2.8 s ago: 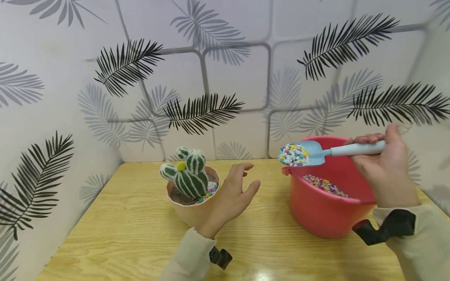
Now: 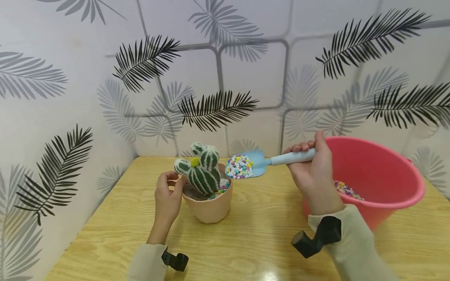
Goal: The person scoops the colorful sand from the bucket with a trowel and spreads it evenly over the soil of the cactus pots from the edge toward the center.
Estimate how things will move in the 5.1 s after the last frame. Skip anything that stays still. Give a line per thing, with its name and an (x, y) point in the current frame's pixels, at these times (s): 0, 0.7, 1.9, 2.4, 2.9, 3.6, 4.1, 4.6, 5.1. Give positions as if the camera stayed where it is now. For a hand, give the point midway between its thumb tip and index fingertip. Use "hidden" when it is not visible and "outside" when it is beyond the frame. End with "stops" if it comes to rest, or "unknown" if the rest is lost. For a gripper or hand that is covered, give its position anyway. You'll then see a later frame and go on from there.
light blue trowel: (269, 162) (260, 175) (254, 180) (254, 179) (252, 178) (253, 177) (252, 172) (249, 171) (246, 168)
left hand: (185, 172) (194, 177) (194, 185) (196, 183) (199, 186) (199, 183) (201, 185) stops
right hand: (309, 137) (296, 150) (286, 158) (285, 156) (281, 156) (283, 154) (276, 143) (268, 140) (262, 135)

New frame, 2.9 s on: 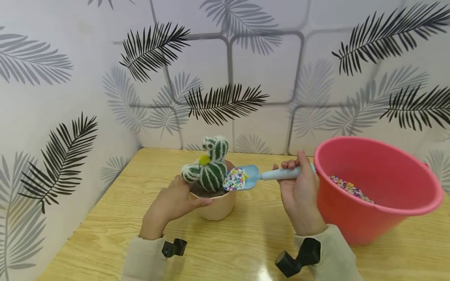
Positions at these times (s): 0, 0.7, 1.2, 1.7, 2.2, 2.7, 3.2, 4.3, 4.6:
light blue trowel: (262, 176) (262, 175) (261, 170) (259, 168) (257, 166) (254, 165) (257, 161) stops
right hand: (293, 154) (295, 153) (289, 141) (280, 137) (275, 132) (266, 133) (267, 128) (270, 131) (271, 130)

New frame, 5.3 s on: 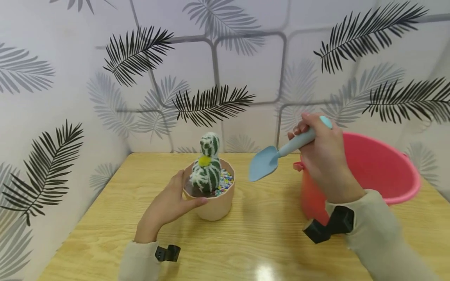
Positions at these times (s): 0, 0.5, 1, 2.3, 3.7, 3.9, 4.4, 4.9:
light blue trowel: (281, 153) (321, 147) (345, 145) (382, 154) (364, 167) (364, 167) (352, 173) (346, 175)
left hand: (199, 179) (196, 182) (198, 201) (264, 189) (313, 166) stops
right hand: (300, 120) (349, 114) (381, 114) (396, 119) (345, 141) (346, 140) (338, 146) (341, 143)

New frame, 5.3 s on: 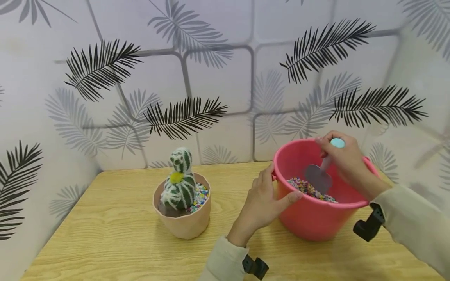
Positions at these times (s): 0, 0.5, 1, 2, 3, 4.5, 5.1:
light blue trowel: (323, 168) (307, 173) (317, 176) (311, 182) (325, 168) (332, 169) (330, 163)
right hand: (310, 144) (303, 151) (311, 143) (301, 155) (350, 136) (363, 138) (363, 138)

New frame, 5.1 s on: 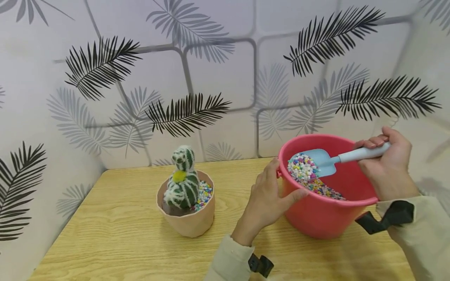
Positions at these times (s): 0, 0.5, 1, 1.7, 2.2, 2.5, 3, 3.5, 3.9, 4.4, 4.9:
light blue trowel: (337, 159) (338, 154) (332, 154) (317, 160) (300, 161) (290, 163) (276, 168) (259, 174) (251, 180) (242, 188) (237, 194)
left hand: (290, 170) (290, 169) (282, 172) (264, 176) (249, 179) (242, 182) (228, 195) (210, 207) (178, 209) (161, 195) (170, 186)
right hand: (372, 133) (377, 133) (376, 136) (358, 139) (342, 140) (333, 140) (316, 145) (298, 149) (289, 153) (279, 160) (273, 165)

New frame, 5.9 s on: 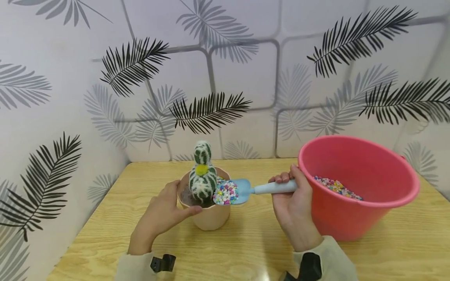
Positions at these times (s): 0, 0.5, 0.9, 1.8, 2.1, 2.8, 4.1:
light blue trowel: (254, 190) (254, 190) (251, 189) (248, 184) (247, 183) (243, 180) (242, 177)
right hand: (288, 166) (288, 167) (284, 166) (274, 160) (270, 157) (262, 154) (254, 147)

